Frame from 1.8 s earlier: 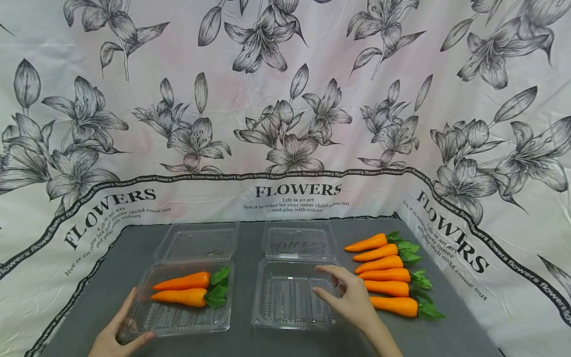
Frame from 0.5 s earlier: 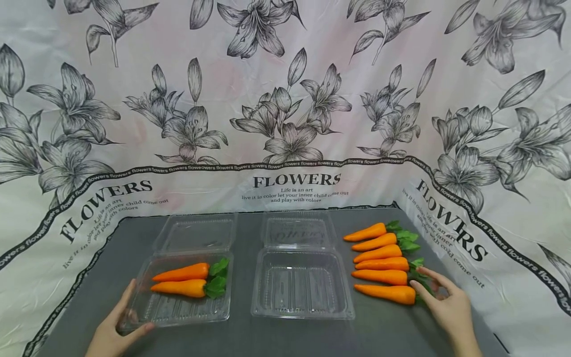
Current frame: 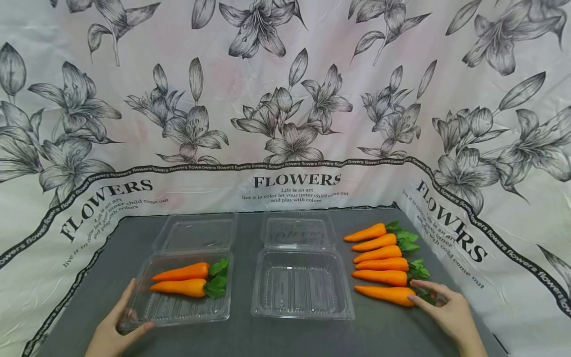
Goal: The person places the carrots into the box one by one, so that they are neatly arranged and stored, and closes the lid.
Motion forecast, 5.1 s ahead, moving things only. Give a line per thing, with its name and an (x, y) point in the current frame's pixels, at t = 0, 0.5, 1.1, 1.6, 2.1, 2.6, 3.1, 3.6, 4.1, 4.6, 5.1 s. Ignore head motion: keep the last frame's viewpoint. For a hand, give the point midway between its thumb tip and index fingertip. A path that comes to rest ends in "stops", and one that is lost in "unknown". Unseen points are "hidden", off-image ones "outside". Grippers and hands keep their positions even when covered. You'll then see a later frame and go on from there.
orange carrot with green leaves: (394, 296) (395, 296) (394, 295) (393, 295) (395, 289) (395, 283) (387, 277) (367, 269) (342, 264) (315, 262) (295, 256)
right hand: (413, 285) (411, 293) (408, 294) (409, 294) (411, 289) (409, 283) (402, 277) (384, 269) (357, 264) (331, 263) (312, 257)

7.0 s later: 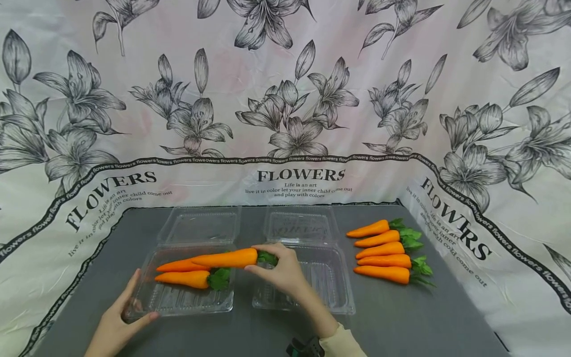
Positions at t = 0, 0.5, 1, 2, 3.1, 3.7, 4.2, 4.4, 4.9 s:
orange carrot with green leaves: (235, 259) (221, 263) (200, 279) (194, 292) (190, 298) stops
right hand: (253, 257) (238, 262) (219, 276) (211, 288) (212, 296) (210, 292) (215, 289) (219, 288) (243, 283)

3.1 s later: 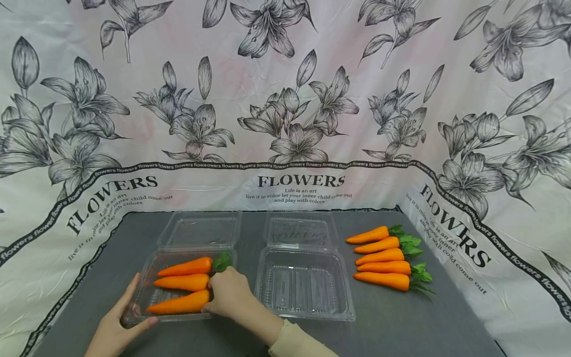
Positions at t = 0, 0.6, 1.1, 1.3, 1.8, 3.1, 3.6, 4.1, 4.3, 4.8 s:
right hand: (212, 301) (210, 297) (215, 294) (219, 292) (243, 288) (341, 261) (388, 263) (411, 273) (410, 276) (406, 281)

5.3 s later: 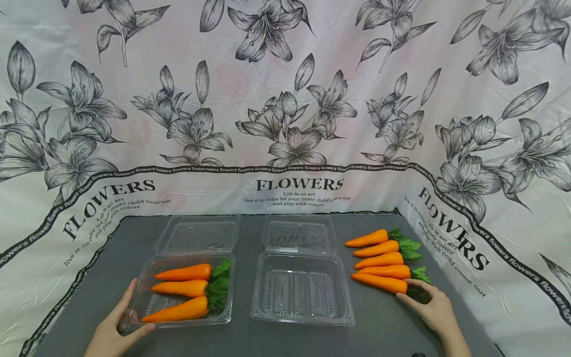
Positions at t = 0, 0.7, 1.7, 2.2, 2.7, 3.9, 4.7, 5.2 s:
orange carrot with green leaves: (388, 284) (387, 284) (389, 275) (377, 272) (360, 268) (288, 258) (248, 262) (222, 273)
right hand: (403, 285) (402, 286) (405, 278) (392, 276) (376, 273) (304, 262) (265, 265) (239, 275)

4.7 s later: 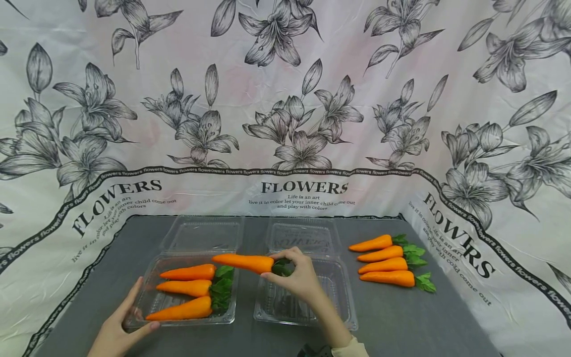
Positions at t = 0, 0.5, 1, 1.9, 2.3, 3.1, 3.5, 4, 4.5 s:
orange carrot with green leaves: (252, 263) (227, 273) (201, 291) (181, 300) (182, 298) stops
right hand: (270, 266) (244, 276) (218, 291) (199, 298) (200, 295) (204, 282) (245, 247) (241, 255) (240, 258)

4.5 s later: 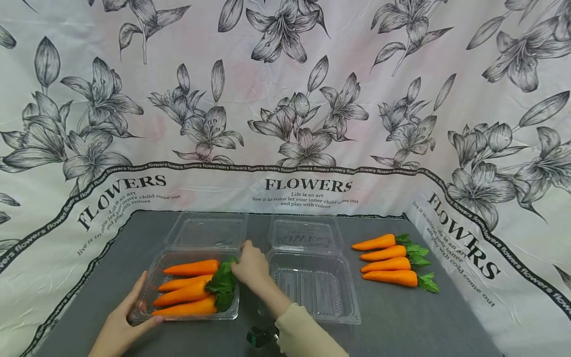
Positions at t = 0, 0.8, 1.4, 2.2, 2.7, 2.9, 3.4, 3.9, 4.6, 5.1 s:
left hand: (162, 287) (162, 288) (150, 284) (150, 256) (171, 250) (172, 250) (173, 249) (174, 249) (172, 249) (166, 250)

